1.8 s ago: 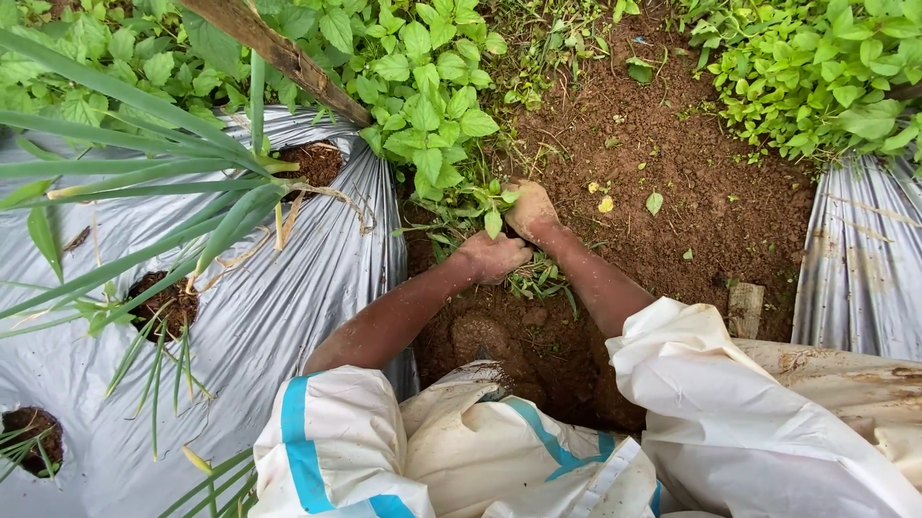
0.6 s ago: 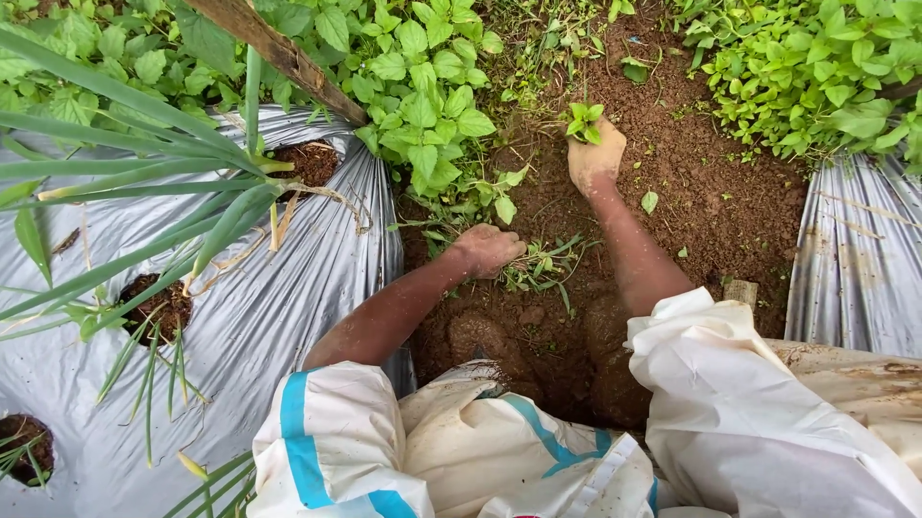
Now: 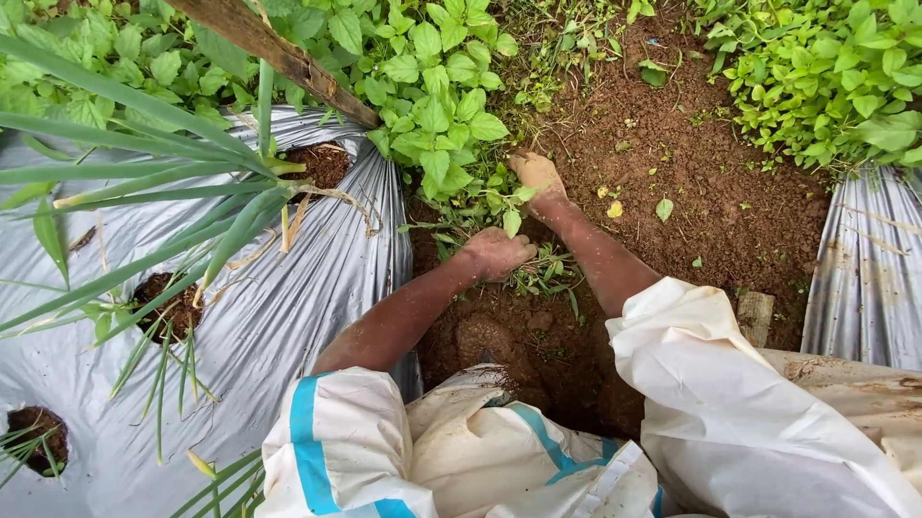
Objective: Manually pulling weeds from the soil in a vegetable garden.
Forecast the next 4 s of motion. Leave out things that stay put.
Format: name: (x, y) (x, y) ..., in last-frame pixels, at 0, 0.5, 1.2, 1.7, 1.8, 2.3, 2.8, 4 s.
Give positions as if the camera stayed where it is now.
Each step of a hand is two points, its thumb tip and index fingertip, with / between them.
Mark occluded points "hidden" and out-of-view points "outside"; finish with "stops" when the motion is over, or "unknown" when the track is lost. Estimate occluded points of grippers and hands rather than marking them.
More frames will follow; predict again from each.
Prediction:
bundle of loose weeds: (507, 259) (507, 259) (507, 259) (507, 259) (507, 259) (528, 184) (514, 193) (429, 288)
thin-stemmed leafy weed: hidden hidden (538, 83) (604, 63) (629, 63) (691, 89) (515, 145) hidden
left hand: (505, 258)/(524, 250) (508, 257)/(526, 248) (504, 250)/(529, 245) (500, 247)/(523, 243) (510, 243)/(525, 239) (537, 167)/(519, 180) (527, 167)/(494, 142) (496, 293)/(516, 294)
right hand: (517, 176)/(512, 163) (522, 158)/(523, 130) (529, 114)/(535, 86) (557, 80)/(580, 79) (585, 59)/(617, 75) (647, 97)/(685, 106) (540, 186)/(539, 137) (485, 207)/(498, 202)

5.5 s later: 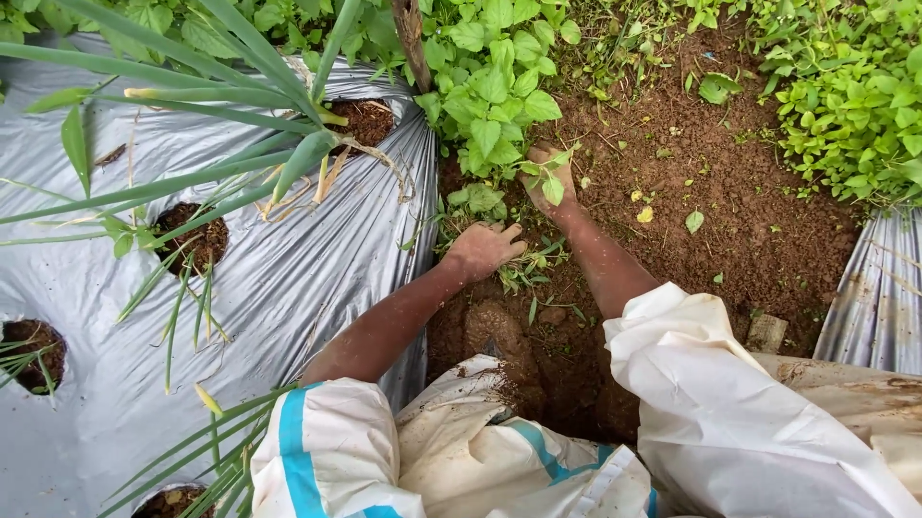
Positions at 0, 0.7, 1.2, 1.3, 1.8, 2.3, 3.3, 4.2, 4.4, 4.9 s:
bunch of broad-leaved weeds: (545, 173) (545, 171) (535, 173) (536, 163) (564, 152) (518, 142) (529, 126) (529, 115) (525, 121) (662, 134)
right hand: (527, 151)/(531, 145) (539, 184)/(542, 179) (505, 179)/(513, 175) (503, 174)/(510, 176) (550, 181)/(535, 197) (489, 185)/(515, 174) (521, 162)/(530, 166) (509, 135)/(520, 132) (506, 152)/(517, 151) (604, 156)/(628, 160)

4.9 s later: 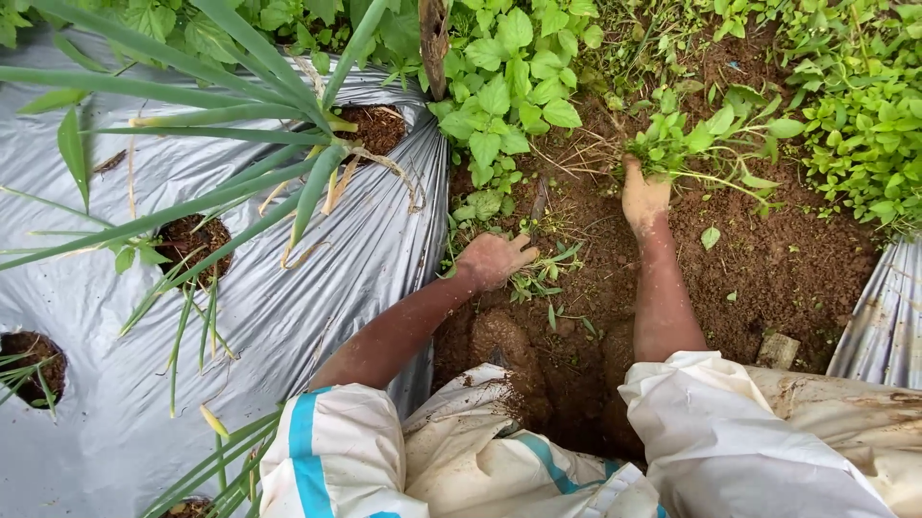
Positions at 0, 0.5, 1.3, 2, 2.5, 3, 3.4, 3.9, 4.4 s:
bunch of broad-leaved weeds: (684, 144) (528, 131) (603, 150) (487, 134) (667, 133) (496, 208) (481, 210) stops
left hand: (499, 261)/(530, 249) (500, 263)/(530, 252) (504, 261)/(529, 253) (503, 260)/(531, 250) (500, 261)/(529, 250) (506, 263)/(530, 243) (496, 266)/(530, 232) (497, 251)/(527, 214) (503, 255)/(511, 241)
right hand: (621, 162)/(645, 166) (506, 183)/(522, 162) (569, 174)/(570, 178) (504, 153)/(506, 157) (637, 170)/(633, 176) (526, 248)/(533, 250) (534, 221)/(552, 205) (530, 211)/(539, 206) (526, 155)/(560, 155)

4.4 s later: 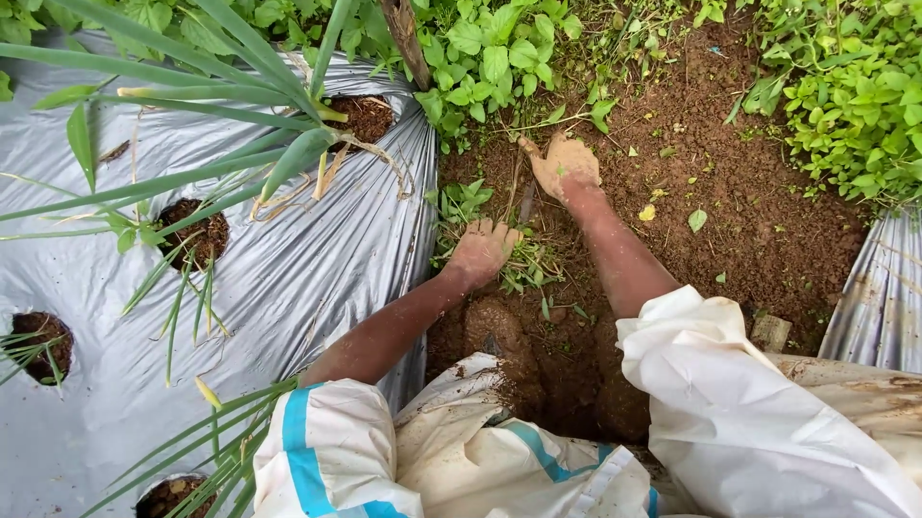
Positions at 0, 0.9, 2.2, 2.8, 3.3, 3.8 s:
bundle of loose weeds: (494, 240) (494, 240) (708, 70) (703, 142) (700, 176) (700, 176)
left hand: (500, 253)/(507, 239) (515, 236)/(555, 204) (676, 78)/(691, 66) (734, 114)/(744, 135) (768, 167)/(753, 195) (746, 177)/(757, 193)
right hand: (517, 154)/(553, 154) (586, 212)/(593, 203) (839, 197)/(831, 189) (836, 236)/(820, 223) outside (859, 252)/(863, 243)

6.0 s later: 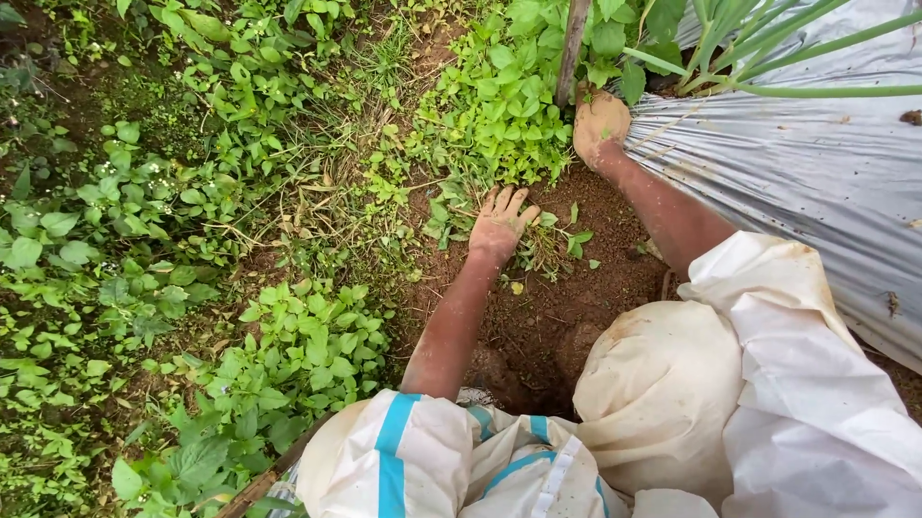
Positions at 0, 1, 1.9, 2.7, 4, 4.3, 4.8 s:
broad-leaved weed sprig: (602, 75) (562, 133) hidden hidden hidden hidden hidden
left hand: (484, 222)/(540, 205) (480, 230)/(540, 214) (505, 263)/(535, 212) (493, 262)/(530, 209) (510, 269)/(531, 224) stops
right hand: (594, 100)/(595, 102) (575, 139)/(583, 157) (581, 162)/(604, 143) (532, 228)/(537, 222) (543, 193)/(548, 199) (547, 184)/(556, 186) (548, 194)/(553, 190)

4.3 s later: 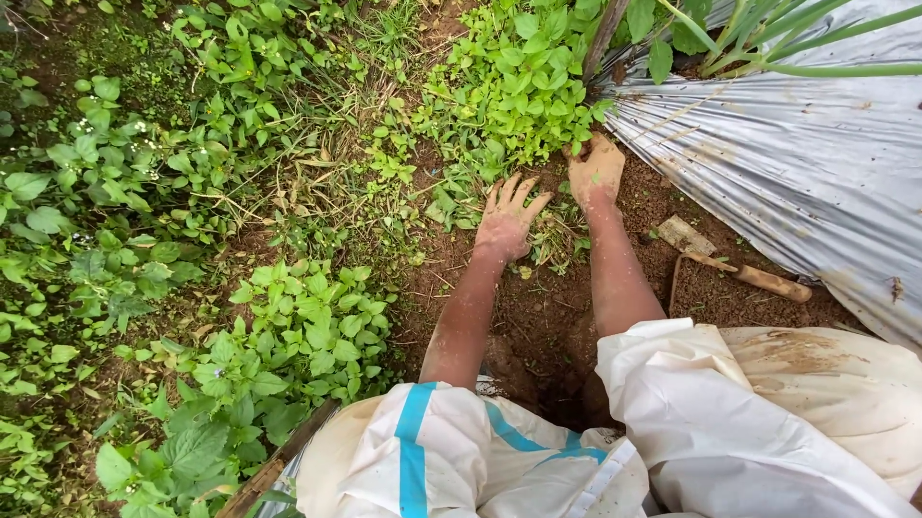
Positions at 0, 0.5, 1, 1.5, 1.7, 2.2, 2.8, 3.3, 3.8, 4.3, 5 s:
small yellow-green weed clump: hidden hidden (545, 144) (551, 162) (526, 152) (534, 161) (532, 159) (493, 148) (521, 134) (506, 135) (542, 171)
left hand: (521, 248)/(544, 201) (523, 249)/(543, 202) (526, 251)/(541, 205) (522, 249)/(529, 201) (523, 247)/(525, 199) (523, 245)/(529, 199) (527, 246)/(530, 200) (529, 245)/(528, 203) (533, 248)/(534, 200) (528, 246)/(529, 203) (514, 239)/(532, 185)
right hand: (558, 162)/(567, 164) (559, 172)/(563, 169) (535, 159)/(550, 141) (535, 173)/(544, 166) (514, 166)/(538, 147) (534, 184)/(542, 171) (537, 169)/(554, 160) (505, 160)/(506, 135) (513, 167)/(530, 148) (518, 160)/(520, 161) (544, 211)/(558, 193)

